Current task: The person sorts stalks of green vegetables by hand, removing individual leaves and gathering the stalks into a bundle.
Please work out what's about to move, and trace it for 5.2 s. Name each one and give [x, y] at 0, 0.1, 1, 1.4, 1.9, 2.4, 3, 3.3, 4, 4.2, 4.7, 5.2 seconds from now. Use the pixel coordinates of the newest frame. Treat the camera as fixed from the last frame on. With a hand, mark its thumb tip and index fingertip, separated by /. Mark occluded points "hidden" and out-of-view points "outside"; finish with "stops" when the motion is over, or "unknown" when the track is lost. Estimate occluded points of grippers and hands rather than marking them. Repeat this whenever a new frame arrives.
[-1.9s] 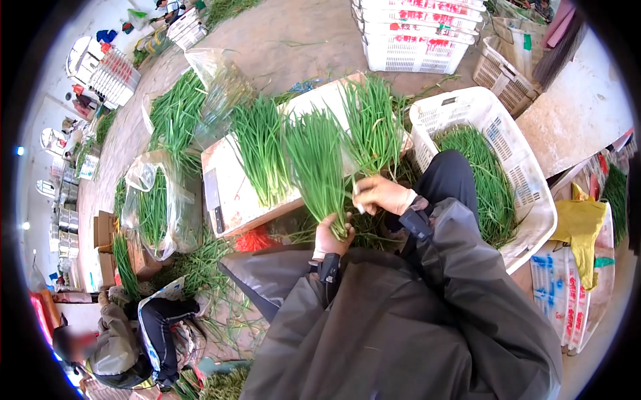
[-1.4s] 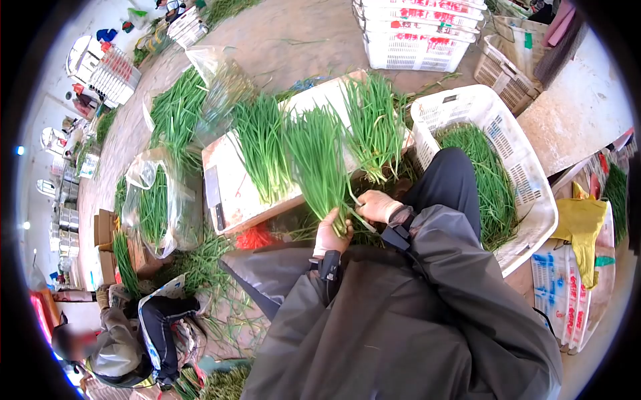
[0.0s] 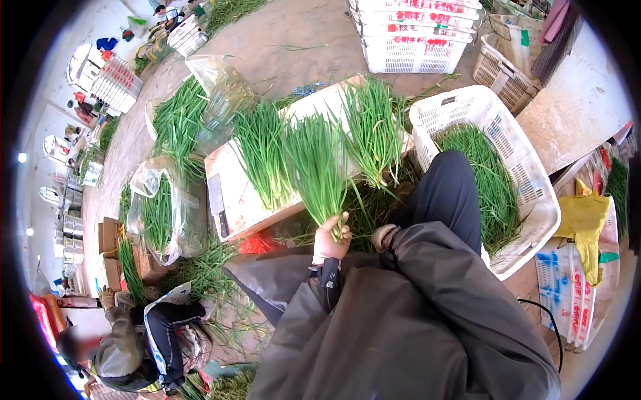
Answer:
large bunch of green stalks: [319, 172] [318, 172] [320, 168] [331, 173] [322, 148] [334, 163] [328, 170] stops
left hand: [336, 217]/[337, 214] [335, 217]/[338, 215] [329, 215]/[333, 211] [339, 224]/[344, 224] [332, 215]/[308, 197] [339, 215]/[332, 208] [346, 219]/[347, 218] [350, 217]/[347, 216] [337, 210]/[346, 210] [338, 214]/[345, 217] [349, 218]/[349, 219] [352, 217]/[348, 219]
right hand: [373, 241]/[364, 243] [367, 228]/[369, 226] [369, 244]/[371, 234] [373, 237]/[373, 229] [312, 202]/[304, 195] [343, 193]/[332, 201] [334, 210]/[339, 214] [336, 211]/[346, 205] [340, 227]/[342, 222] [365, 259]/[367, 254] [341, 212]/[342, 200] [372, 201]/[374, 198]

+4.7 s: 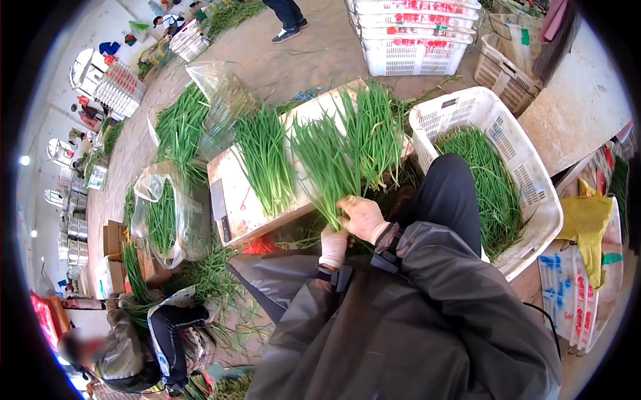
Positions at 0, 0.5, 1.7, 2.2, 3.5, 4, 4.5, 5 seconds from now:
left hand: [349, 224]/[348, 224] [351, 223]/[348, 224] [353, 225]/[348, 224] [338, 221]/[341, 223] [344, 223]/[349, 219] [340, 219]/[344, 216] stops
right hand: [340, 218]/[340, 206] [371, 206]/[373, 203] [344, 201]/[346, 197] [379, 215]/[387, 209] [344, 205]/[351, 198] [349, 203]/[352, 201] [346, 213]/[351, 209] [366, 264]/[362, 260]

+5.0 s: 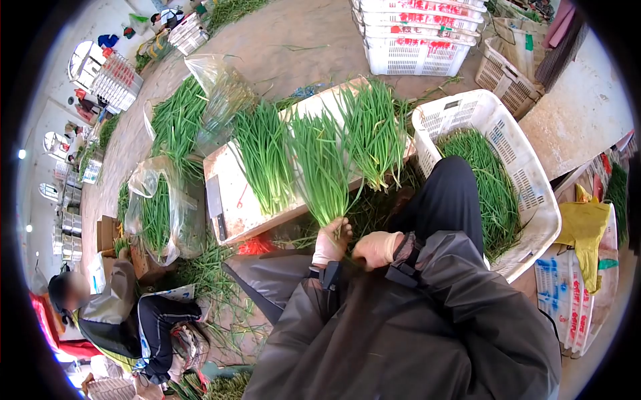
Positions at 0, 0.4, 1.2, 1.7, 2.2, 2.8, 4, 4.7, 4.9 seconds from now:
left hand: [338, 218]/[341, 218] [340, 219]/[345, 216] [343, 220]/[349, 216] [337, 217]/[347, 212] [337, 216]/[349, 214] [336, 216]/[347, 213] [350, 216]/[352, 216] [336, 209]/[344, 216] [330, 207]/[341, 214]
right hand: [367, 266]/[363, 262] [346, 210]/[346, 208] [345, 196]/[345, 196] [347, 201]/[348, 196] [341, 198]/[343, 188] [353, 185]/[350, 182] [338, 194]/[348, 193] [340, 254]/[339, 248] [392, 249]/[388, 245]

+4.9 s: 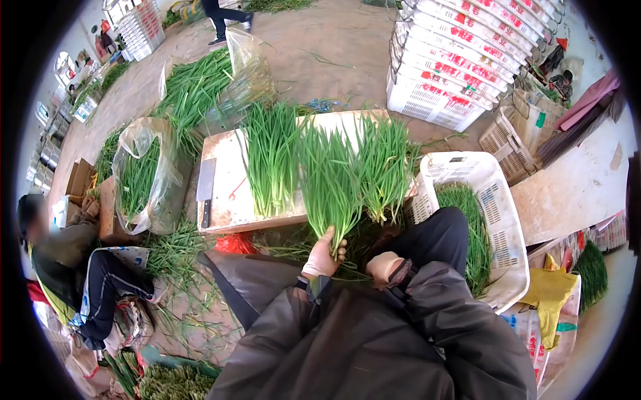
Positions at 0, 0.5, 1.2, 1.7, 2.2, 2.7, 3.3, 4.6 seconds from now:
large bunch of green stalks: [330, 184] [334, 185] [359, 174] [399, 72] [348, 176] [338, 183] [346, 180] [373, 171]
left hand: [330, 226]/[339, 235] [354, 241]/[351, 244] [353, 235]/[356, 237] [349, 231]/[351, 232] [351, 223]/[357, 229] [357, 226]/[354, 219] [357, 230]/[352, 221] [349, 231]/[345, 216]
right hand: [376, 279]/[372, 274] [340, 238]/[336, 230] [375, 203]/[373, 205] [420, 100]/[418, 100] [350, 224]/[353, 216] [342, 259]/[356, 232] [379, 193]/[376, 192] [453, 159]/[453, 161]

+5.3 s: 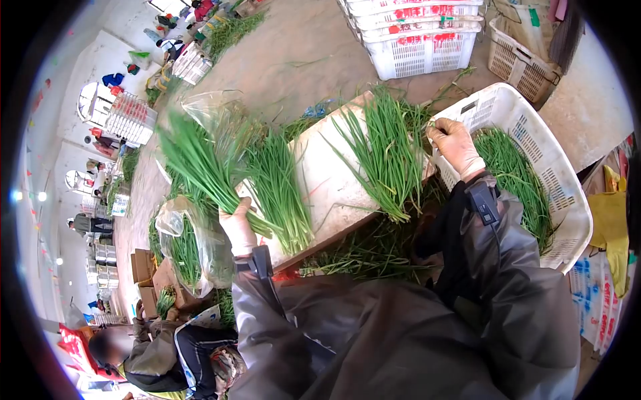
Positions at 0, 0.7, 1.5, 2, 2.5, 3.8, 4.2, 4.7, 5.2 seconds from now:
large bunch of green stalks: [208, 172] [270, 184] hidden hidden hidden hidden hidden hidden hidden
small bunch of green stalks: hidden hidden hidden [368, 178] [355, 190] [358, 196] [358, 200] [355, 202] [347, 206]
left hand: [247, 200]/[239, 197] [278, 207]/[262, 205] [373, 226]/[376, 226] [375, 214]/[385, 212] [356, 233]/[366, 234] [368, 238]/[369, 234] [360, 244]/[363, 236] [355, 247]/[357, 242] [353, 251]/[354, 235]
right hand: [429, 129]/[431, 132] [409, 168]/[410, 165] [403, 200]/[412, 199] [385, 232]/[391, 225] [390, 216]/[396, 214] [383, 205]/[384, 206] [367, 237]/[370, 232] [389, 197]/[393, 193] [381, 188]/[384, 186]

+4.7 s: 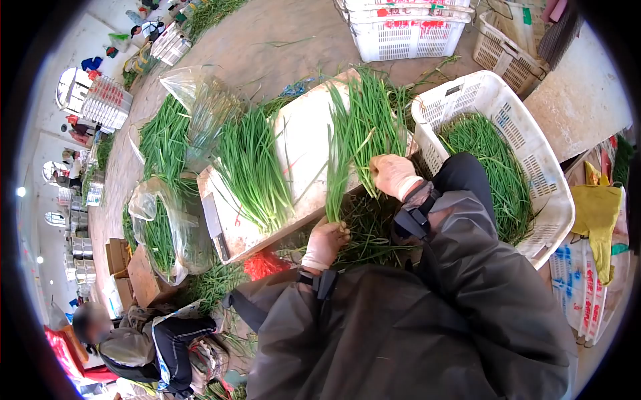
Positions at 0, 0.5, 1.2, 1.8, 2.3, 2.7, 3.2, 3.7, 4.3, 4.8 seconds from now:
small bunch of green stalks: [338, 175] [330, 179] [329, 181] [331, 183] [330, 184] [333, 182] [325, 185] [341, 181] [336, 195] [322, 182]
left hand: [337, 223]/[339, 217] [337, 227]/[337, 210] [319, 209]/[340, 212] [322, 212]/[342, 213] [321, 213]/[340, 213] [323, 213]/[340, 214] [313, 215]/[324, 222] [339, 222]/[345, 220] [328, 212]/[342, 216] [315, 218]/[324, 214]
right hand: [374, 171]/[377, 167] [366, 161]/[369, 159] [351, 182]/[354, 173] [344, 202]/[344, 200] [343, 214]/[340, 214] [362, 208]/[363, 206] [354, 226]/[356, 222] [344, 191]/[346, 183] [338, 190]/[340, 195] [356, 179]/[356, 179]

